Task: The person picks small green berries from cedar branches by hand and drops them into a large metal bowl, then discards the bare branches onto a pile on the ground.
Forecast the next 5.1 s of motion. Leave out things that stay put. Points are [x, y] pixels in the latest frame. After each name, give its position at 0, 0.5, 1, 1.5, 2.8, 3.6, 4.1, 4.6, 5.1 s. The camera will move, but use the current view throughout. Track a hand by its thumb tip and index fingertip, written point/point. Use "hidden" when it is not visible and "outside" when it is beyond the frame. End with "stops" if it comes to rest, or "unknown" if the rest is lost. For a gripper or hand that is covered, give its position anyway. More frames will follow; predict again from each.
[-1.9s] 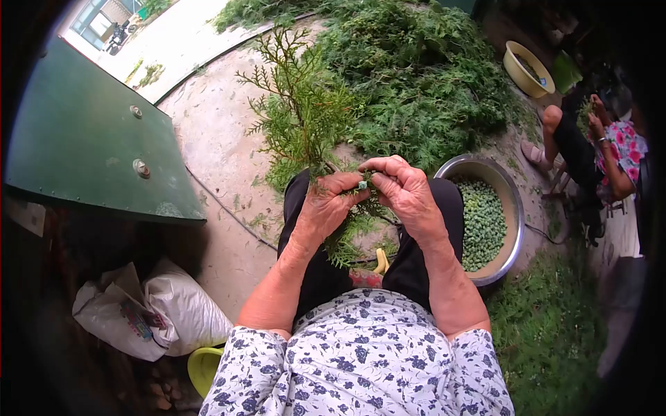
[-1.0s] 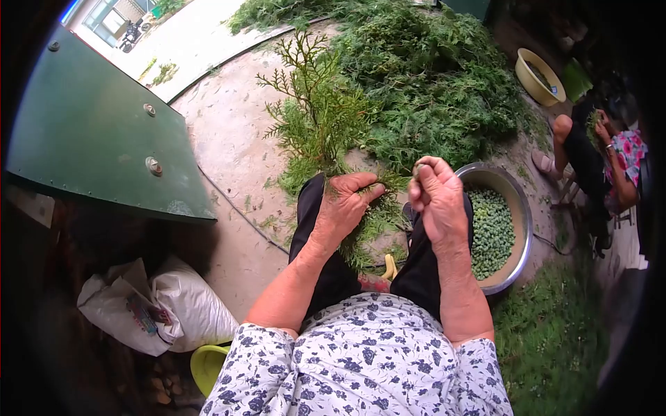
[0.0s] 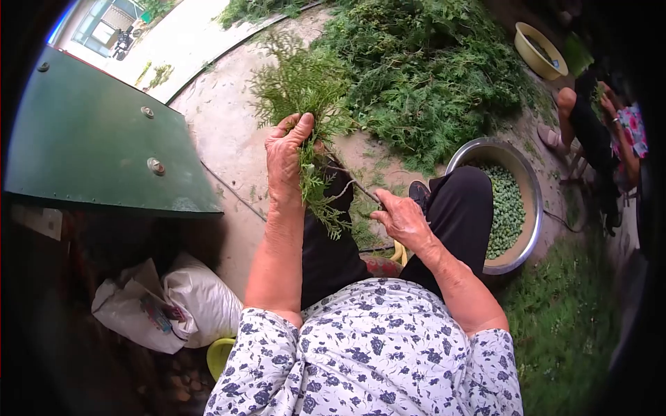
large forked cedar branch: [312, 130] [317, 132] [331, 123] [326, 131] [409, 70] [328, 92] [310, 83] [310, 97] [328, 96]
left hand: [310, 114]/[309, 120] [309, 113]/[307, 119] [344, 117]/[349, 128] [340, 120]/[339, 113] [386, 192]/[389, 198] [312, 109]/[330, 101] [300, 103]/[312, 90] [310, 127]/[312, 111] [340, 145]/[336, 130]
right hand: [373, 216]/[381, 201] [371, 199]/[372, 176] [386, 164]/[382, 144] [497, 141]/[499, 129] [436, 141]/[432, 140] [399, 177]/[397, 166] [391, 172]/[390, 167] [383, 70]/[384, 62] [388, 88]/[393, 84]

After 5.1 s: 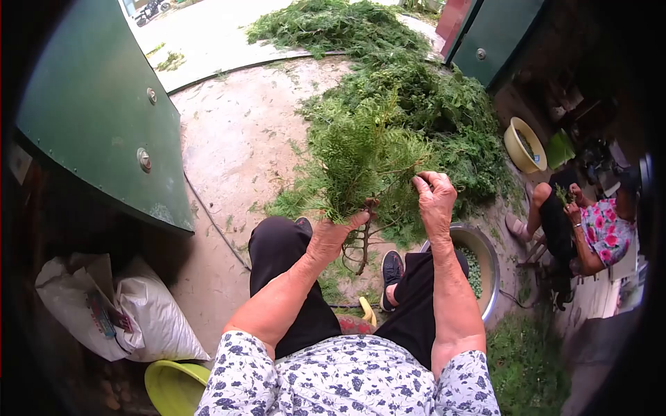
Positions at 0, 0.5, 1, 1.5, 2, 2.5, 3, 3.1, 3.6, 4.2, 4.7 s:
large forked cedar branch: [364, 166] [380, 186] [367, 184] [370, 183] [368, 165] [360, 185] [342, 233] [346, 272] hidden hidden hidden
left hand: [362, 215]/[360, 200] [367, 224]/[366, 214] [354, 192]/[364, 187] [337, 191]/[343, 185] [313, 173]/[320, 179] [321, 181]/[318, 176] [306, 139]/[308, 136] [309, 143]/[310, 140] [302, 136]/[302, 132] [337, 138]/[338, 136] [354, 129]/[355, 129]
right hand: [418, 177]/[421, 174] [458, 194]/[456, 192] [463, 238]/[464, 231] [401, 252]/[402, 249] [408, 239]/[410, 234] [412, 229]/[407, 232] [403, 238]/[409, 237] [396, 254]/[405, 251] [407, 7]/[408, 3] [373, 235]/[371, 236] [361, 250]/[361, 249]

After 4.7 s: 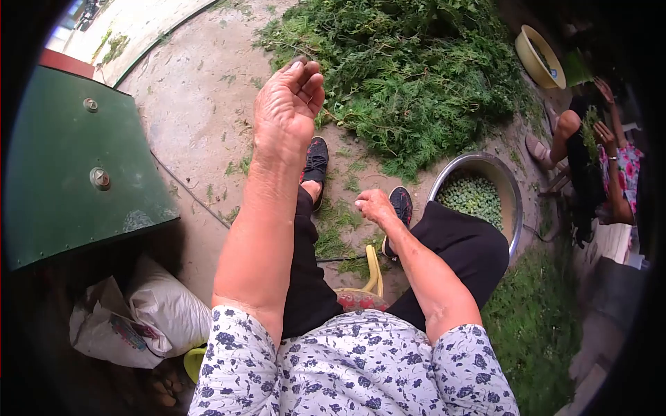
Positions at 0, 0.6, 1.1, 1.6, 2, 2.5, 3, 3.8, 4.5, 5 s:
thin cedar sprig: hidden [386, 134] [371, 119] [389, 111] [392, 100] [364, 84] [369, 98] hidden hidden hidden
small cedar branch with berries: hidden hidden hidden hidden hidden hidden hidden [336, 109] [336, 109] [343, 94]
left hand: [295, 63]/[299, 62] [309, 54]/[315, 53] [319, 55]/[325, 55] [320, 57]/[324, 55] [333, 51]/[353, 65] [327, 46]/[320, 54] [331, 82]/[331, 92] [377, 94]/[386, 96] [396, 130]/[390, 128] [419, 155]/[418, 149]
right hand: [355, 204]/[356, 201] [386, 155]/[390, 153] [373, 132]/[376, 112] [397, 91]/[396, 90] [396, 73]/[396, 64] [377, 85]/[379, 73] [387, 93]/[393, 80] [334, 0]/outside [360, 144]/[357, 136] [376, 123]/[374, 114]

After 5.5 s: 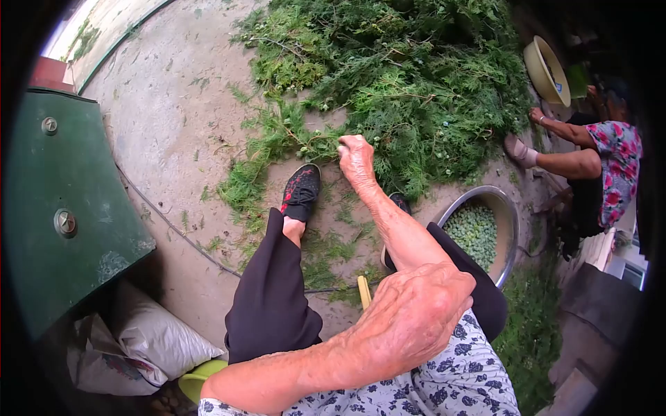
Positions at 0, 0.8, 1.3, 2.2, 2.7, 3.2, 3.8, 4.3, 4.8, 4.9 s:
small cedar branch with berries: [300, 140] [334, 147] [349, 136] [526, 171] [535, 192] [530, 184] [540, 201] [484, 163] [491, 169] [496, 181]
handful of green cedar berries: hidden hidden hidden [519, 165] [505, 214] [529, 225] [499, 181] [543, 216] hidden hidden
left hand: [460, 307]/[464, 288] [432, 189]/[420, 167] [363, 110]/[351, 106] [487, 163]/[484, 150] [499, 179]/[496, 173] [494, 180]/[489, 168] [493, 195]/[492, 184] [460, 172]/[452, 165] [458, 174]/[444, 161] [463, 173]/[446, 159]
right hand: [341, 149]/[341, 138] [424, 94]/[420, 96] [392, 180]/[387, 194] [541, 155]/[524, 145] [512, 162]/[499, 158] [557, 158]/[528, 139] [523, 149]/[506, 158] [573, 153]/[558, 139] [513, 156]/[504, 126] [510, 159]/[501, 128]

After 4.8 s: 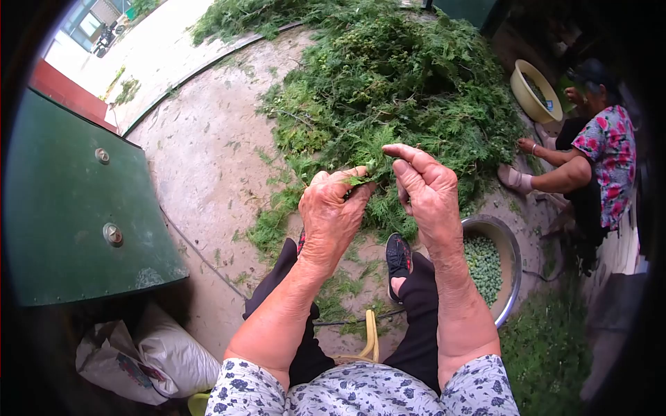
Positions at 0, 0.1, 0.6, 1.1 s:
small cedar branch with berries: [364, 172] [367, 176] [368, 194] [341, 179]
left hand: [371, 185]/[363, 179] [373, 183]/[363, 178] [377, 190]/[375, 184] [313, 150]/[312, 157]
right hand: [396, 164]/[387, 150] [393, 166]/[387, 151] [381, 181]/[377, 169] [432, 150]/[416, 158]

